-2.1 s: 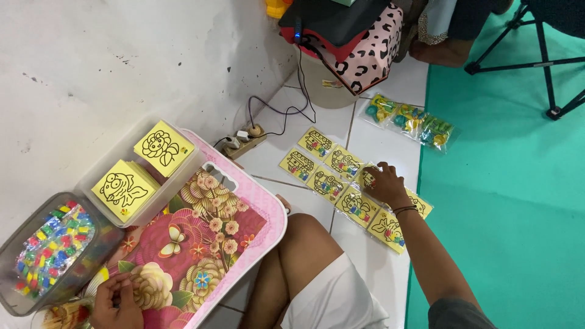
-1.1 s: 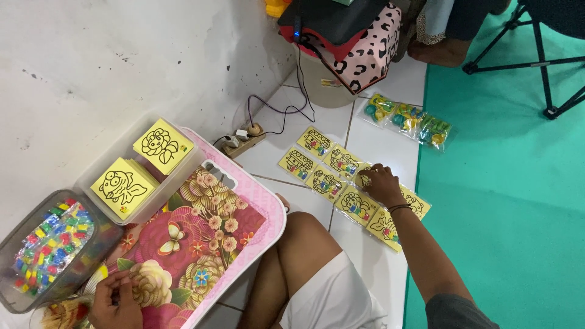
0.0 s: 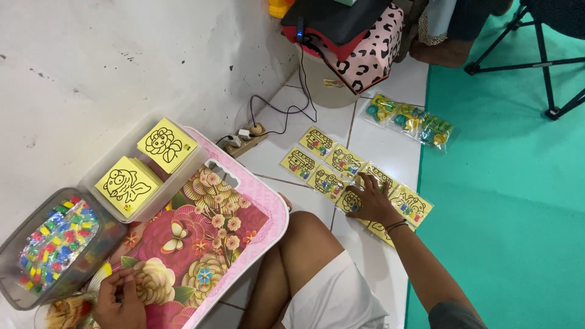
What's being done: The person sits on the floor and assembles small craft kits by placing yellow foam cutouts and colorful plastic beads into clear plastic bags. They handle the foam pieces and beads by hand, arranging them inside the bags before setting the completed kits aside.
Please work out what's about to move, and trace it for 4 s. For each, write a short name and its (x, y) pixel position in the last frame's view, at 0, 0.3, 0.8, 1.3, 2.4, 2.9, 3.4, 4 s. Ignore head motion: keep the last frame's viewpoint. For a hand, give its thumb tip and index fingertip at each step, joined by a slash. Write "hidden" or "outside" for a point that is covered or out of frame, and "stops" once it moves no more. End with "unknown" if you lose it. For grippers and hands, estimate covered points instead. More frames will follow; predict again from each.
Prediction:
left hand: (132, 279)/(131, 274) (130, 278)/(130, 274) (130, 276)/(130, 269) (129, 283)/(130, 273) (131, 284)/(134, 277) (137, 285)/(139, 279) (137, 283)/(139, 278) (143, 281)/(143, 274)
right hand: (348, 215)/(348, 189) (348, 215)/(348, 189) (339, 181)/(341, 164) (186, 236)/(172, 220) (161, 249)/(158, 241) (161, 251)/(158, 242) (165, 249)/(161, 239) (164, 245)/(163, 237)

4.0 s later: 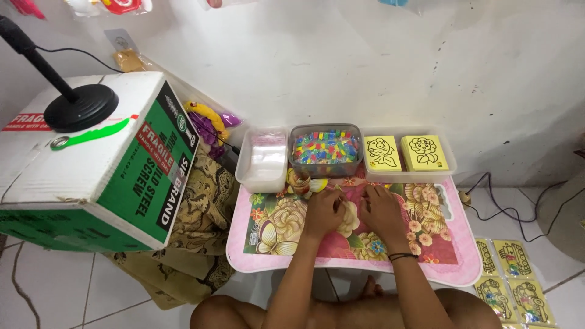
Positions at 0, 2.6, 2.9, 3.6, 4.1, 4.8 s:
clear plastic bag: hidden (254, 155) (297, 171) (346, 193) (351, 189) (350, 186)
right hand: (361, 202)/(365, 197) (266, 158)/(265, 161) (306, 175)/(304, 168) (356, 206)/(355, 193) (377, 199)/(376, 188) (375, 179)/(373, 181)

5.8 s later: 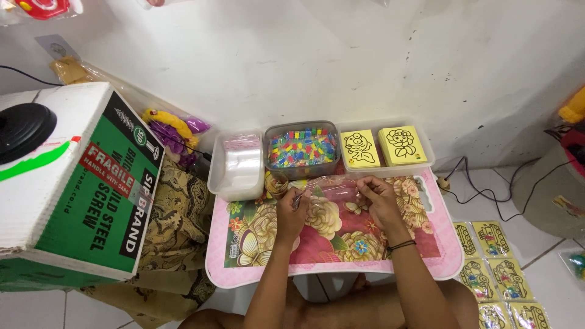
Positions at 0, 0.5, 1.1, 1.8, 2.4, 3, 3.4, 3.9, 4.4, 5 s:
clear plastic bag: (333, 191) (332, 191) (330, 189) (330, 192) (334, 190) (336, 189) (319, 181) (302, 180) stops
left hand: (308, 193)/(309, 204) (308, 191)/(312, 200) (300, 189)/(312, 208) (315, 199)/(314, 207) (312, 196)/(316, 203) (309, 194)/(315, 201) (302, 192)/(314, 198) (295, 191)/(312, 194) stops
right hand: (360, 181)/(358, 184) (357, 184)/(354, 184) (352, 187)/(346, 192) (355, 187)/(350, 197) (374, 179)/(363, 185) (373, 177)/(359, 176) (378, 180)/(378, 173) (387, 159)/(389, 162) (371, 163)/(381, 165) (381, 161)/(381, 166)

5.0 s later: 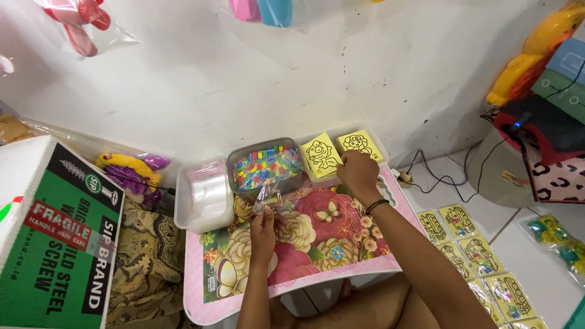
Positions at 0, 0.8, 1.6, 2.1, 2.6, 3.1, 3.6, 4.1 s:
yellow fish picture card: (322, 154) (334, 180) (343, 177) (336, 181) (331, 186) (323, 192) (313, 197) (303, 205)
clear plastic bag: (271, 197) (285, 194) (295, 197) (293, 194) (293, 193) (297, 198) (296, 202) (295, 206)
left hand: (266, 208)/(283, 207) (266, 206)/(285, 217) (277, 206)/(288, 221) (278, 204)/(284, 218) (275, 203)/(283, 213) (275, 205)/(284, 210) (265, 204)/(281, 213) (288, 215)/(286, 221)
right hand: (344, 166)/(344, 170) (360, 170)/(358, 165) (370, 172)/(366, 166) (361, 171)/(357, 166) (352, 170)/(350, 166) (324, 188)/(337, 168) (325, 191)/(326, 172) (326, 194)/(325, 174)

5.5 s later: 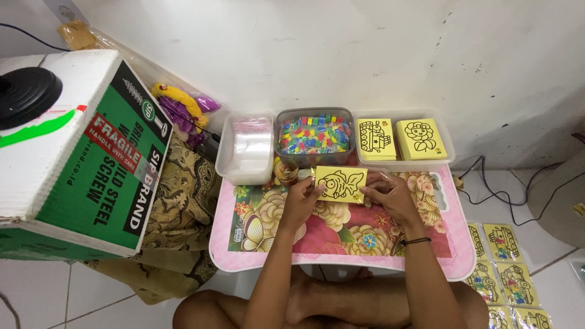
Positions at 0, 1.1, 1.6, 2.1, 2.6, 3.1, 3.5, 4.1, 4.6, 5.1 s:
right hand: (361, 190)/(362, 179) (361, 190)/(364, 179) (384, 169)/(374, 179) (368, 181)/(363, 180) (361, 186)/(362, 178) (367, 180)/(366, 177) (382, 167)/(375, 174) (406, 163)/(389, 162) (381, 142)/(373, 142) (279, 136)/(280, 143)

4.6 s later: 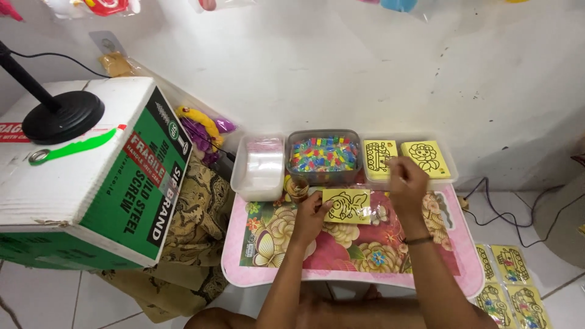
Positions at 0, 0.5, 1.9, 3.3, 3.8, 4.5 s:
small packet of colorful beads: hidden hidden (403, 204) (400, 206) (404, 197) (381, 210)
right hand: (390, 164)/(382, 163) (294, 156)/(294, 163) (394, 207)/(396, 190) (394, 211)/(394, 200) (411, 200)/(413, 191) (383, 206)/(389, 196)

